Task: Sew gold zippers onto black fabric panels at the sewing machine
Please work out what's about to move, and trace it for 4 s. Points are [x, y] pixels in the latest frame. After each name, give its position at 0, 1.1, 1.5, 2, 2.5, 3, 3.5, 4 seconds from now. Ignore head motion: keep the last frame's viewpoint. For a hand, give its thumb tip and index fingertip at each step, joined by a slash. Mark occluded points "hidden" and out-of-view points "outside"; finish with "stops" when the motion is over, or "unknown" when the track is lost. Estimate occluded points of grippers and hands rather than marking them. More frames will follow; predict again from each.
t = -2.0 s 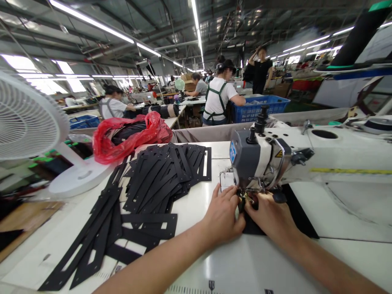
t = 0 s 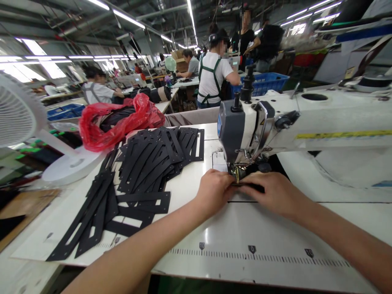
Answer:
left hand: [238, 187]/[234, 188] [236, 179]/[236, 184] [231, 188]/[236, 185] [232, 183]/[236, 180] [233, 183]/[235, 180] [232, 180]/[234, 179] stops
right hand: [243, 185]/[241, 188] [247, 181]/[236, 177] [248, 187]/[237, 182] [249, 178]/[237, 176] [248, 176]/[237, 173] [246, 177]/[238, 173] [243, 177]/[239, 171] [256, 182]/[255, 166]

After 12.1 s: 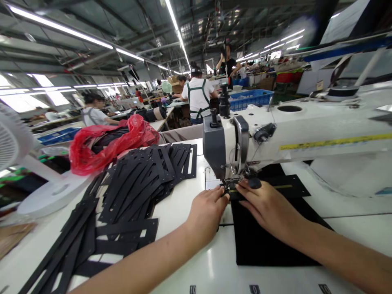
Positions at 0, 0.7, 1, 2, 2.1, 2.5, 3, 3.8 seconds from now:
black fabric panel with gold zipper and slotted trim: [279, 216] [276, 219] [273, 219] [270, 214] [270, 213] [273, 214] [284, 222] outside
left hand: [226, 200]/[230, 197] [229, 202]/[231, 200] [228, 197]/[231, 197] [227, 190]/[229, 195] [226, 190]/[228, 195] [226, 192]/[229, 195] [221, 217]/[223, 207] [237, 261]/[229, 243]
right hand: [248, 197]/[242, 194] [242, 196]/[230, 193] [242, 194]/[230, 194] [241, 190]/[229, 189] [241, 191]/[228, 188] [239, 191]/[229, 188] [245, 238]/[250, 198] outside

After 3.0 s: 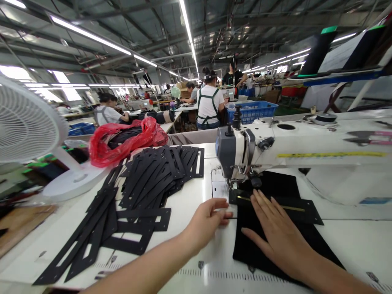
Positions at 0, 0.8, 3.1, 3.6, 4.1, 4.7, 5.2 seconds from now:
black fabric panel with gold zipper and slotted trim: [279, 220] [284, 287] hidden hidden hidden hidden hidden
left hand: [225, 212]/[227, 204] [239, 240]/[232, 231] unknown
right hand: [244, 233]/[250, 199] outside/[272, 274] unknown

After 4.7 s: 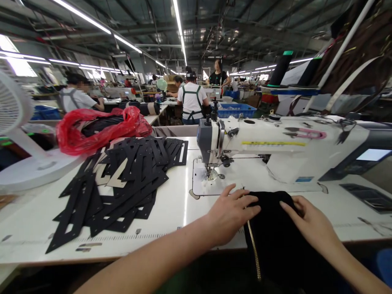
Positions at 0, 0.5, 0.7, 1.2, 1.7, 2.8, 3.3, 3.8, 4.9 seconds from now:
black fabric panel with gold zipper: [283, 237] [286, 244] [281, 244] [277, 223] [229, 222] [226, 219] [225, 210] [224, 210] [210, 214]
left hand: [248, 215]/[262, 210] [244, 212]/[249, 215] [242, 215]/[245, 217] [245, 227]/[234, 230] [200, 237]/[207, 213] [204, 202]/[203, 206] [199, 198]/[201, 203] [195, 200]/[199, 204] [190, 196]/[190, 203]
right hand: [281, 203]/[284, 203] [273, 203]/[278, 200] [268, 201]/[271, 195] [304, 184]/[300, 191] [213, 184]/[210, 184] [232, 195]/[238, 196] [239, 194]/[248, 192] [240, 196]/[249, 186] [197, 228]/[190, 218]

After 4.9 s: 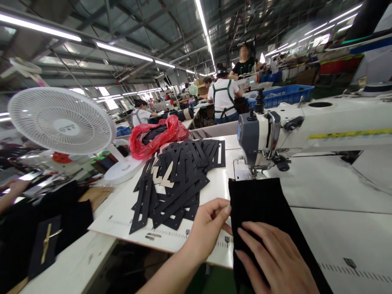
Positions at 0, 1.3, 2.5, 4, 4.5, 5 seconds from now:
black fabric panel with gold zipper: [266, 233] [277, 249] [284, 243] [275, 191] [285, 213] [284, 229]
left hand: [237, 207]/[237, 213] [244, 216]/[240, 216] [261, 275]/[248, 195] [257, 187]/[254, 184] [251, 185]/[250, 184] [262, 248]/[254, 194]
right hand: [251, 249]/[240, 233] [269, 189]/[274, 194] [310, 228]/[300, 207] unknown

